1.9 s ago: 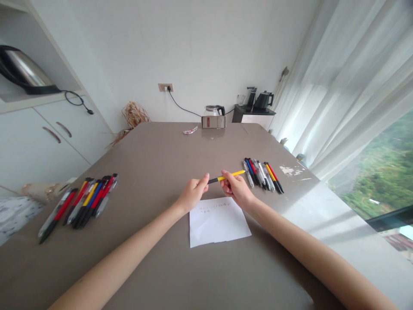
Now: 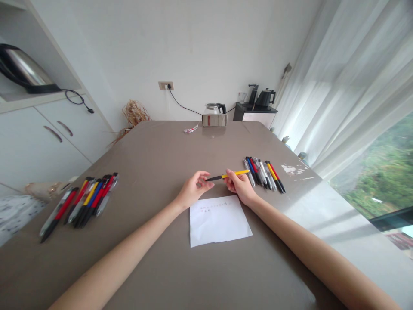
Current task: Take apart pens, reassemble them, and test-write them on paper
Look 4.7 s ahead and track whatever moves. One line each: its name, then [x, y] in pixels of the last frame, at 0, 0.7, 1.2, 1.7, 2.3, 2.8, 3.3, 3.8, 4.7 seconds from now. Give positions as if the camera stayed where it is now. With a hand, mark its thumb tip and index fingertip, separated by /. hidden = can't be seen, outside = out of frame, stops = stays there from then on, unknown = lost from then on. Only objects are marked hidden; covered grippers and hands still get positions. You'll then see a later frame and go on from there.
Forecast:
black pen grip section: [214, 178] [212, 178] [213, 179] [209, 176] [195, 171] [196, 178] [201, 186] stops
left hand: [211, 183]/[210, 180] [210, 182]/[209, 177] [207, 178]/[207, 184] [204, 175]/[205, 181] [190, 167]/[192, 171] [199, 173]/[198, 173] [204, 179]/[206, 170] [203, 178]/[206, 176] [205, 181]/[211, 181]
right hand: [229, 171]/[227, 184] [230, 171]/[222, 182] [228, 173]/[220, 182] [229, 173]/[222, 174] [231, 173]/[224, 172] [230, 173]/[223, 172] [230, 172]/[223, 172] [231, 173]/[224, 173] [226, 176]/[219, 176]

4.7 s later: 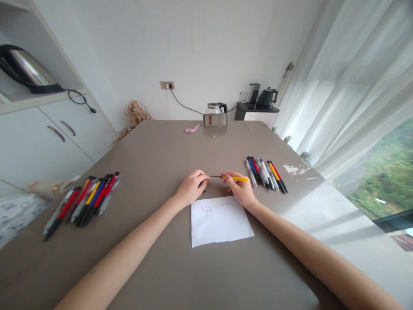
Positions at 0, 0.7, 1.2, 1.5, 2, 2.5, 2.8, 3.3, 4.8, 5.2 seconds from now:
yellow pen barrel: [236, 178] [229, 187] [237, 185] [237, 178] [232, 176] [229, 177] [232, 175] [235, 174] [224, 185] [224, 185]
thin ink refill: [216, 177] [215, 178] [213, 178] [211, 184] [211, 189] [207, 188] [207, 182] [207, 180] hidden hidden
left hand: [206, 181]/[212, 181] [207, 181]/[214, 178] [203, 178]/[208, 177] [202, 179]/[208, 177] [204, 183]/[215, 180] [205, 182]/[213, 179] [206, 184]/[210, 187] [206, 184]/[212, 184] [218, 192]/[220, 183] [210, 181]/[213, 178]
right hand: [227, 176]/[220, 176] [221, 185]/[214, 180] [225, 182]/[218, 180] [228, 175]/[222, 176] [225, 175]/[225, 183] [223, 176]/[224, 184] [225, 174]/[224, 180] [227, 173]/[225, 176] [232, 191]/[231, 190] [232, 178]/[229, 177]

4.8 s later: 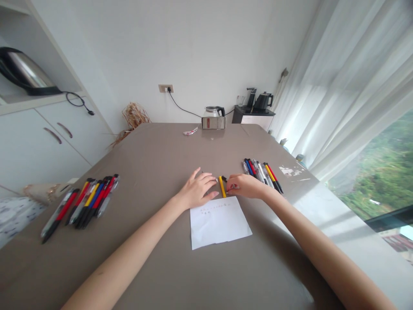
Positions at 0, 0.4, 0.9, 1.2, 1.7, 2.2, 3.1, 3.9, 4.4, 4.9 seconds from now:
yellow pen barrel: [222, 187] [222, 187] [222, 186] [224, 183] [207, 180] [208, 182] [205, 180] [205, 182] [201, 179] [194, 178]
left hand: [217, 193]/[219, 184] [209, 182]/[211, 180] [204, 180]/[209, 179] [203, 180]/[208, 179] [212, 172]/[211, 169] [212, 176]/[213, 173] [209, 174]/[210, 169] [210, 176]/[212, 173] [206, 172]/[207, 167] [201, 169]/[203, 167]
right hand: [231, 192]/[229, 192] [230, 179]/[227, 179] [224, 185]/[227, 188] [228, 188]/[232, 191] [217, 177]/[214, 182] [208, 164]/[209, 164] [218, 180]/[218, 177] [210, 167]/[208, 166] [211, 164]/[207, 164] [230, 163]/[226, 161]

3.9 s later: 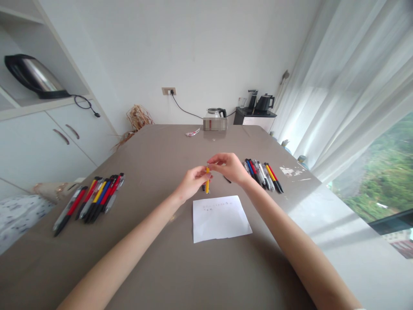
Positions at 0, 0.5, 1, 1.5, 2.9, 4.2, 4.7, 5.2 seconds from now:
yellow pen barrel: [207, 180] [203, 177] [196, 176] [195, 174] [203, 179] [199, 178] [202, 181] [199, 177]
thin ink refill: [206, 183] [206, 183] [206, 183] [206, 183] [206, 183] [214, 175] [213, 150] [197, 158]
left hand: [212, 175]/[213, 171] [208, 171]/[209, 166] [203, 168]/[205, 166] [200, 165]/[202, 163] [208, 172]/[208, 172] [203, 169]/[204, 168] [207, 173]/[208, 172] [203, 170]/[204, 168]
right hand: [211, 166]/[210, 164] [213, 163]/[208, 163] [231, 162]/[227, 161] [245, 160]/[243, 157] [207, 163]/[204, 162] [221, 186]/[218, 182] [213, 160]/[211, 161] [208, 166]/[207, 166]

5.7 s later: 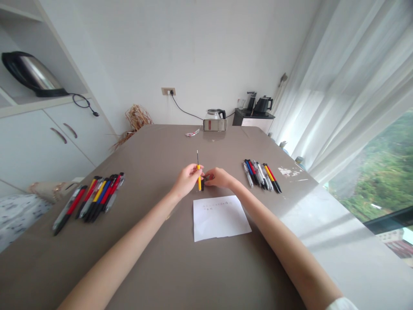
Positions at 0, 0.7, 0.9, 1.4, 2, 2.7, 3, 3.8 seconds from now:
black pen grip section: [203, 185] [203, 185] [203, 185] [203, 185] [203, 185] [203, 185] [203, 181] [218, 149]
thin ink refill: [197, 159] [196, 163] [198, 162] [209, 165] [208, 164] [195, 157] [197, 158] [208, 164]
left hand: [203, 170]/[204, 169] [201, 173]/[202, 173] [202, 174]/[203, 173] [209, 177]/[211, 175] [209, 177]/[211, 176] [199, 167]/[201, 166] [199, 167]/[201, 169] [207, 174]/[208, 177]
right hand: [207, 184]/[204, 180] [210, 182]/[205, 178] [209, 170]/[206, 168] [221, 151]/[215, 146] [216, 154]/[211, 150] [201, 172]/[205, 175] [203, 184]/[206, 185] [219, 149]/[220, 148]

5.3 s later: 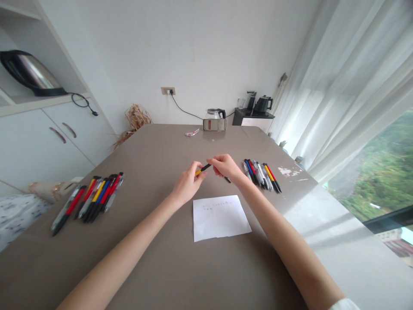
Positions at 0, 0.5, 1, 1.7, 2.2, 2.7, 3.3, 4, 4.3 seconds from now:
yellow pen barrel: [197, 174] [195, 175] [196, 175] [196, 175] [195, 167] [193, 160] [197, 157] stops
black pen grip section: [206, 167] [206, 167] [204, 170] [204, 170] [202, 159] [170, 155] stops
black pen clip cap: [227, 179] [227, 179] [227, 179] [227, 179] [227, 179] [207, 164] [209, 156] stops
left hand: [205, 173]/[204, 170] [204, 171]/[202, 171] [202, 170]/[201, 175] [203, 171]/[201, 170] [199, 167]/[202, 163] [183, 156]/[178, 155] [186, 156]/[180, 156] [188, 157]/[184, 157] [186, 155]/[184, 156]
right hand: [208, 159]/[215, 169] [210, 164]/[213, 168] [210, 168]/[213, 172] [208, 166]/[217, 174] [221, 170]/[226, 172] [212, 162]/[214, 163] [212, 154]/[213, 157] [209, 153]/[211, 158] [210, 151]/[210, 156]

